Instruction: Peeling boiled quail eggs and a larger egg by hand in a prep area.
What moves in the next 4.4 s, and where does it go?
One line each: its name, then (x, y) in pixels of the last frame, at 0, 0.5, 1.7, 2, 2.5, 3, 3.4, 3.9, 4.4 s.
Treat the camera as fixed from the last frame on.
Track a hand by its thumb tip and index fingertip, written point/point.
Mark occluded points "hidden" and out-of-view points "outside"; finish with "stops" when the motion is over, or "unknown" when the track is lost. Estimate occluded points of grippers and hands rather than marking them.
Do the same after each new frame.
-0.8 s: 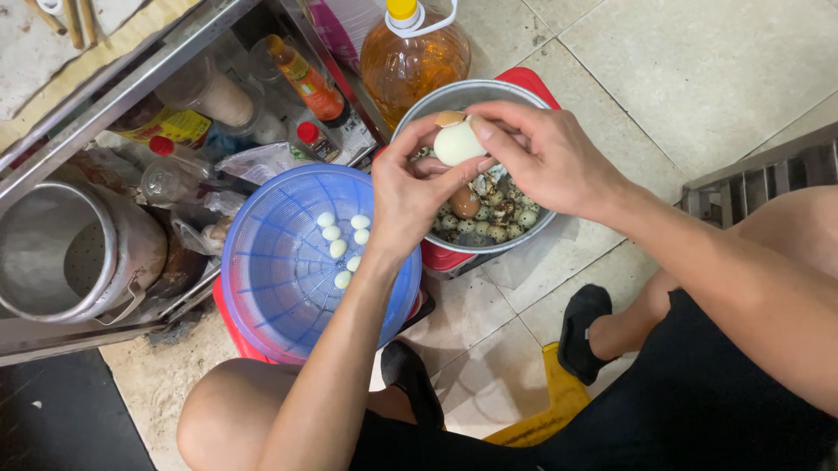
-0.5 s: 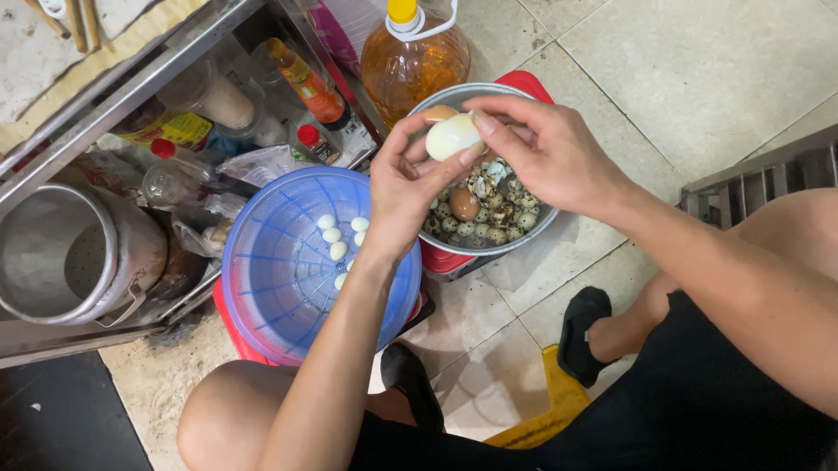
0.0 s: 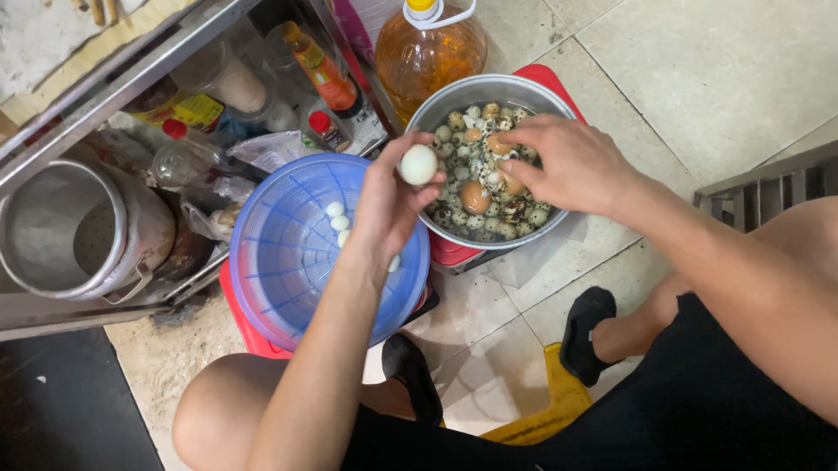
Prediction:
large peeled white egg: (418, 165) (333, 206) (331, 232) stops
large brown egg: (474, 198) (495, 187) (510, 207) (478, 152) (479, 151) (474, 122) (464, 138) (467, 149) (470, 155)
broken brown eggshell: (512, 181) hidden hidden (524, 196) stops
left hand: (398, 128)/(432, 133) (360, 212)/(340, 199) (470, 174)/(465, 157) (465, 145)/(477, 139) (468, 144)/(476, 134) (471, 151)/(470, 115) (489, 157)/(461, 115) (498, 165)/(472, 115) (499, 171)/(478, 119)
right hand: (501, 162)/(499, 133) (506, 198)/(482, 187) (514, 216)/(507, 194) (485, 171)/(478, 133) (482, 171)/(478, 126) (478, 131)/(476, 95) (476, 137)/(478, 110) (497, 121)/(501, 127) (485, 140)/(483, 122)

